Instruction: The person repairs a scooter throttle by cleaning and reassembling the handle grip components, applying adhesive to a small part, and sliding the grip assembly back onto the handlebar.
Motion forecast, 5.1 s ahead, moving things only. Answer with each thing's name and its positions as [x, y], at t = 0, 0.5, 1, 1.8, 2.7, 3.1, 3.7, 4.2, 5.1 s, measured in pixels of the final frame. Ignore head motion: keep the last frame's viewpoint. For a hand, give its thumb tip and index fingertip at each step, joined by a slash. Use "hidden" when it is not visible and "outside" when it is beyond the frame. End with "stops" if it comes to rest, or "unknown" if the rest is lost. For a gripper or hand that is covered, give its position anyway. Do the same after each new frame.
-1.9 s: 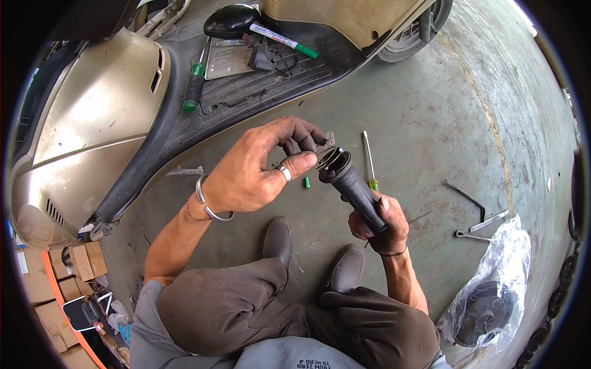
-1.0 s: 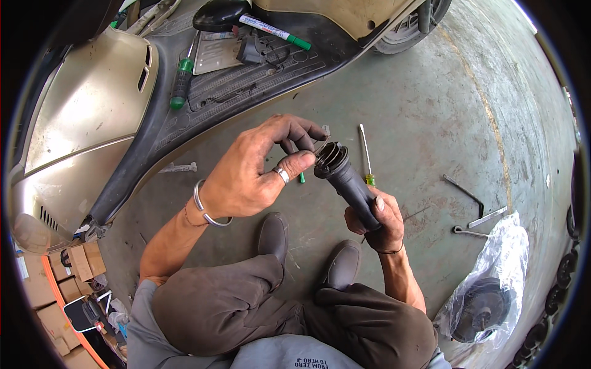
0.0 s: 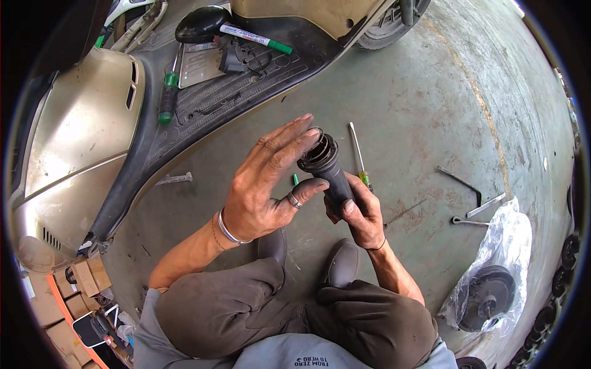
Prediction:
black throttle grip tube: [333, 181] [328, 169] [433, 131] hidden hidden hidden hidden hidden hidden
metal coil spring: [317, 144] [309, 131] [432, 76] hidden hidden hidden hidden hidden hidden
left hand: [322, 186]/[317, 129] [308, 164]/[309, 128] unknown
right hand: [346, 204]/[329, 173] [331, 188]/[325, 161] [446, 158]/[423, 128] unknown

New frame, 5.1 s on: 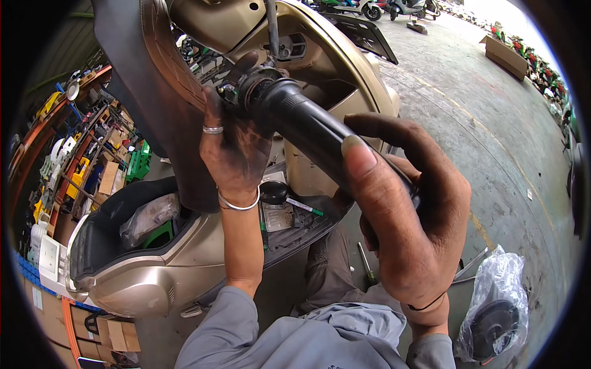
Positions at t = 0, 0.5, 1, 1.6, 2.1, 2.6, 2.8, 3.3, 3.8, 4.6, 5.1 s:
black throttle grip tube: [323, 137] [337, 143] [339, 144] [345, 149] [343, 145] [346, 140] [342, 138] [345, 135] [353, 136] [352, 133] [370, 128]
metal coil spring: [257, 91] [272, 100] [287, 105] [288, 110] [291, 105] [291, 105] [288, 106] [289, 104] [301, 105] [309, 104] [329, 84]
black throttle switch housing with cable: [248, 89] [261, 93] [268, 94] [269, 97] [273, 97] [273, 96] [272, 96] [271, 93] [274, 94] [278, 94] [291, 79]
left hand: [192, 97]/[253, 60] [201, 100]/[252, 66] [216, 96]/[261, 68] [215, 99]/[261, 68] [224, 95]/[266, 68] [226, 95]/[267, 68] [224, 95]/[266, 68] [221, 92]/[266, 68] [234, 83]/[268, 65] [242, 80]/[271, 68] [257, 40]/[288, 56]
right hand: [362, 147]/[355, 129] [381, 140]/[361, 134] [374, 154]/[364, 133] [366, 176]/[368, 151] [354, 185]/[363, 152] [360, 171]/[381, 136] [362, 172]/[370, 148] [360, 160]/[380, 133] [359, 157]/[380, 125] [380, 139]/[375, 128] [409, 126]/[377, 141]

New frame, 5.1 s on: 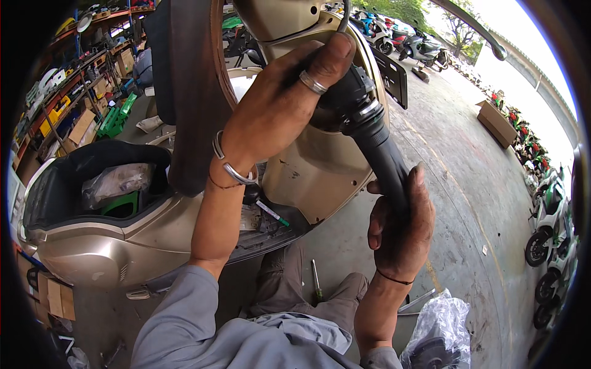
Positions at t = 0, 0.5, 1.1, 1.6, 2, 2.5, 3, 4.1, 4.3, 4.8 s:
black throttle grip tube: [385, 161] [372, 142] [374, 144] [366, 153] [370, 157] [380, 176] [384, 191] [403, 160] [391, 155] [411, 147]
metal coil spring: [363, 111] [339, 87] [340, 84] [339, 96] [342, 101] [352, 124] [367, 134] hidden hidden hidden
black throttle switch housing with cable: [344, 95] [315, 70] [311, 72] [311, 86] [316, 89] [316, 93] [329, 102] [332, 101] [320, 101] [309, 83]
left hand: [348, 50]/[339, 71] [289, 28]/[317, 49] [283, 22]/[323, 60] [271, 40]/[322, 64] [281, 43]/[330, 69] [279, 53]/[331, 67] [298, 87]/[335, 68] [326, 127]/[336, 67] [305, 139]/[329, 68] [266, 84]/[322, 68]
right hand: [421, 170]/[385, 173] [413, 160]/[389, 157] [409, 166]/[392, 154] [392, 174]/[380, 167] [396, 179]/[387, 166] [417, 190]/[395, 181] [418, 200]/[384, 191] [445, 160]/[398, 144] [436, 156]/[393, 147] [446, 116]/[402, 138]

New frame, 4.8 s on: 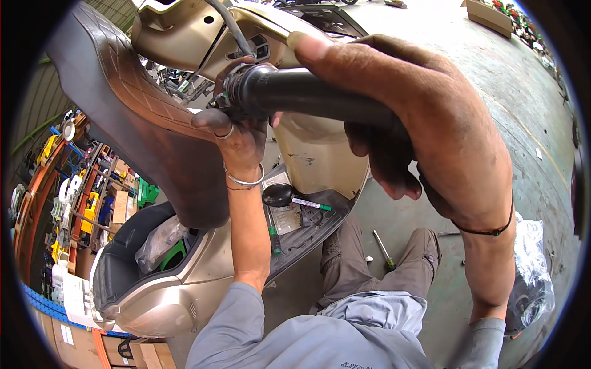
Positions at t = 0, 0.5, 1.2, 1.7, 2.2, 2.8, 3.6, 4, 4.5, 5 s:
black throttle grip tube: [319, 97] [316, 93] [325, 94] [323, 97] [317, 105] [303, 116] [294, 124] [307, 123] [305, 127] [301, 138]
black throttle switch housing with cable: [233, 90] [240, 90] [243, 93] [246, 97] [243, 93] [229, 99] [224, 104] [252, 94] [245, 99] [240, 109]
left hand: [184, 126]/[246, 64] [190, 115]/[244, 59] [217, 120]/[254, 60] [205, 137]/[257, 59] [192, 94]/[254, 65] [169, 89]/[243, 69] [168, 98]/[237, 75] [251, 102]/[231, 63] [253, 104]/[226, 62] [198, 88]/[249, 88]
right hand: [322, 31]/[316, 90] [342, 61]/[351, 85] [347, 58]/[358, 86] [344, 74]/[346, 90] [336, 122]/[343, 92] [314, 149]/[322, 98] [313, 157]/[301, 108] [317, 158]/[318, 109] [315, 156]/[318, 110] [317, 161]/[295, 123]

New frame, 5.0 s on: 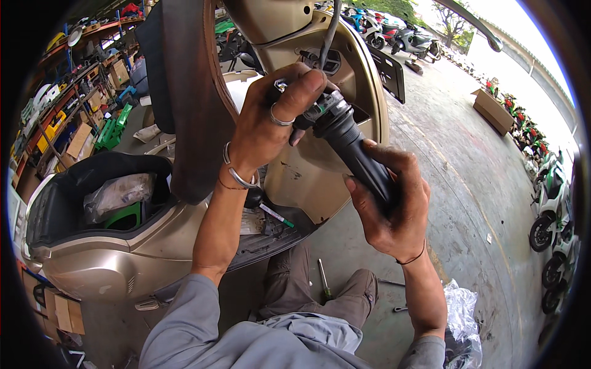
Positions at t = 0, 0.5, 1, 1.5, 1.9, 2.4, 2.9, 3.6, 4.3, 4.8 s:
black throttle grip tube: [358, 159] [351, 158] [346, 157] [345, 158] [350, 159] [351, 159] [345, 156] [346, 153] [349, 151] [337, 147]
black throttle switch housing with cable: [319, 107] [316, 105] [312, 105] [311, 105] [316, 106] [317, 107] [313, 105] [315, 102] [313, 94] [306, 94]
left hand: [308, 67]/[326, 93] [316, 74]/[324, 93] [308, 73]/[323, 93] [310, 75]/[322, 96] [314, 78]/[325, 97] [312, 94]/[327, 90] [313, 79]/[320, 98] [314, 77]/[321, 97] [307, 55]/[319, 68] [296, 62]/[310, 75]
right hand: [357, 181]/[366, 146] [354, 184]/[356, 145] [353, 180]/[356, 148] [350, 182]/[353, 149] [353, 181]/[356, 149] [352, 181]/[358, 150] [353, 178]/[352, 147] [353, 179]/[349, 147] [350, 169]/[358, 138] [330, 170]/[344, 119]

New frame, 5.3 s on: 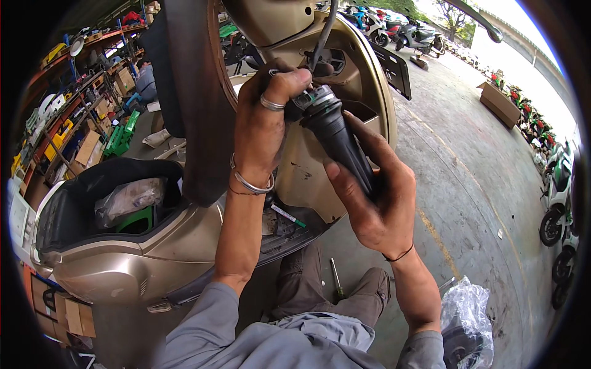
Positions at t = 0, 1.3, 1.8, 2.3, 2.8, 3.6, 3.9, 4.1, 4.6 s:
black throttle grip tube: [343, 148] [301, 150] [315, 156] [328, 154] [329, 153] [330, 142] [321, 149] [318, 151] [311, 164]
black throttle switch housing with cable: [309, 98] [282, 103] [293, 102] [304, 102] [302, 100] [313, 86] [295, 85] [304, 86] [304, 76]
left hand: [297, 71]/[308, 78] [265, 91]/[279, 92] [281, 88]/[283, 96] [294, 86]/[290, 101] [292, 85]/[291, 95] [302, 80]/[306, 72] [322, 122]/[303, 90] [310, 120]/[300, 90] [297, 119]/[290, 87]
right hand: [336, 171]/[348, 119] [305, 183]/[314, 124] [313, 175]/[327, 123] [322, 173]/[336, 119] [318, 166]/[338, 114] [331, 160]/[340, 116] [316, 165]/[330, 113] [300, 165]/[340, 97] [314, 116]/[304, 87]

